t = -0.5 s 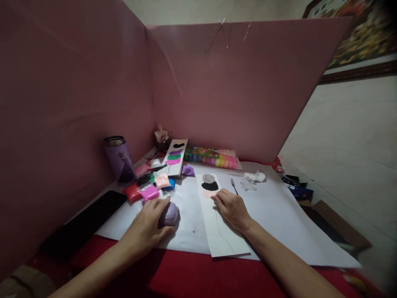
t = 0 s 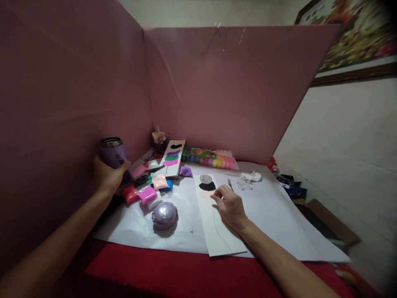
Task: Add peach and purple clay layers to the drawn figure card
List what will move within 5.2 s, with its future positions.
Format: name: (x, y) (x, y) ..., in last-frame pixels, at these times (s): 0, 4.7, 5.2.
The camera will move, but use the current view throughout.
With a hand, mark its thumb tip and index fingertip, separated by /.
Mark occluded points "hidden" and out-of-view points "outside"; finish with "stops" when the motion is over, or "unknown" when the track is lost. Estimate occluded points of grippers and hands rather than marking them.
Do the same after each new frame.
metal fork: (230, 184) (238, 187) (238, 186)
right hand: (214, 194)/(215, 197) (225, 185)/(230, 190) (225, 184)/(230, 190)

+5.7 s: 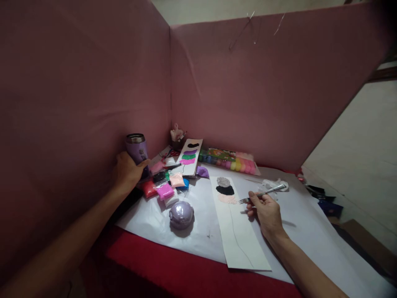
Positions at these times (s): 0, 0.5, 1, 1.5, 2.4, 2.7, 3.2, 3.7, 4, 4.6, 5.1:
purple thermos lid: (181, 215) (187, 214) (137, 130) (135, 133) (131, 133) stops
metal fork: (262, 194) (262, 194) (263, 194) (263, 193) (256, 196) (252, 211) (250, 209) stops
purple clay packet: (202, 171) (202, 171) (202, 171) (202, 171) (202, 171) (202, 171) (202, 171) (209, 175) (215, 178) (229, 185) (225, 189)
left hand: (149, 158)/(134, 158) (189, 226)/(195, 203) (147, 131)/(138, 124) (145, 133)/(133, 123) (165, 145)/(161, 150) (166, 151)/(166, 153) (179, 148)/(177, 158) (209, 176)/(212, 176) (207, 178)/(211, 175) (233, 183)/(230, 181) (233, 191)/(225, 179)
right hand: (247, 190)/(252, 196) (249, 190)/(252, 195) (250, 190)/(252, 195) (250, 189)/(253, 195) (252, 193)/(251, 205) (252, 200)/(252, 211) (249, 195)/(251, 208) (250, 194)/(253, 208) (249, 194)/(253, 208) (245, 198)/(242, 195) (239, 202)/(235, 202)

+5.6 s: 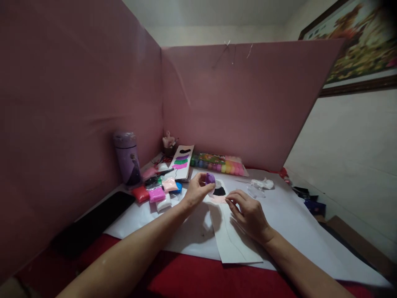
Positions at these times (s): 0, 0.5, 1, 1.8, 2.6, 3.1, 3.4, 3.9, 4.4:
purple clay packet: (209, 180) (187, 164) (172, 156) (201, 183) (198, 186) (198, 186) (198, 186) (198, 182) (208, 185)
card with black, purple, green and pink clay figure: (181, 161) (184, 153) (182, 153) (176, 162) stops
left hand: (215, 184)/(211, 177) (191, 164)/(188, 162) (173, 154)/(173, 155) (201, 189)/(205, 178) (197, 181)/(197, 178) (187, 178)/(190, 182) (185, 180)/(186, 184) (190, 183)/(194, 184) (201, 188)/(208, 184)
right hand: (228, 200)/(226, 201) (230, 199)/(227, 202) (230, 198)/(227, 202) (229, 200)/(227, 203) (230, 199)/(227, 202) (231, 196)/(230, 202) (230, 198)/(230, 206) (230, 206)/(229, 211) (223, 210)/(222, 216)

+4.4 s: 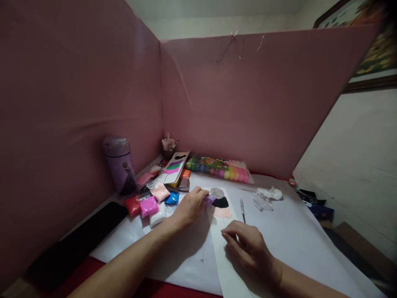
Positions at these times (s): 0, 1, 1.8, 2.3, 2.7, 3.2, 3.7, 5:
purple clay packet: (209, 199) (220, 204) (220, 201) (218, 202) (219, 203) (218, 202) (219, 203) (213, 203)
left hand: (201, 201)/(209, 197) (215, 196)/(215, 197) (223, 203)/(224, 200) (222, 205)/(222, 191) (222, 205)/(221, 189) (221, 204)/(223, 193) (221, 204)/(224, 195) (223, 202)/(215, 205)
right hand: (226, 234)/(225, 241) (224, 198)/(219, 203) (227, 195)/(226, 202) (225, 198)/(225, 202) (225, 197)/(225, 203) (226, 198)/(225, 204) (229, 198)/(225, 203) (220, 206)/(219, 210)

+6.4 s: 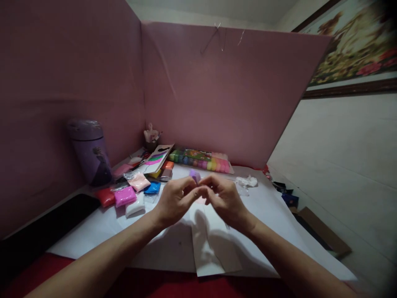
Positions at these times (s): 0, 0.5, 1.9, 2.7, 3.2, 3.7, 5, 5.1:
purple clay packet: (195, 178) (196, 179) (194, 186) stops
left hand: (202, 183)/(193, 193) (200, 188)/(195, 200) (199, 183)/(197, 176) (197, 181)/(195, 179) (198, 183)/(195, 184) (198, 183)/(196, 183) stops
right hand: (204, 184)/(202, 188) (206, 188)/(204, 191) (209, 186)/(196, 178) (204, 190)/(197, 180) (200, 190)/(196, 184) (201, 189)/(199, 185) (204, 189)/(194, 183) (204, 188)/(194, 183)

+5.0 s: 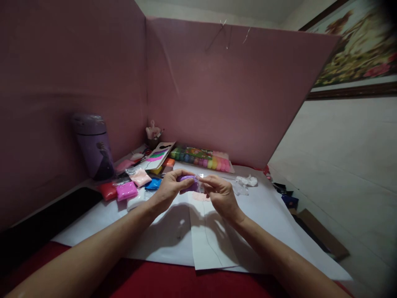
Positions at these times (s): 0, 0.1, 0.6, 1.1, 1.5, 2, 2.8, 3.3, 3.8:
right hand: (204, 187)/(195, 180) (204, 186)/(195, 180) (198, 189)/(195, 188) (199, 189)/(196, 182) (202, 195)/(197, 185) (198, 193)/(200, 189) (200, 192)/(199, 189) (198, 191)/(191, 188) (195, 194)/(194, 193)

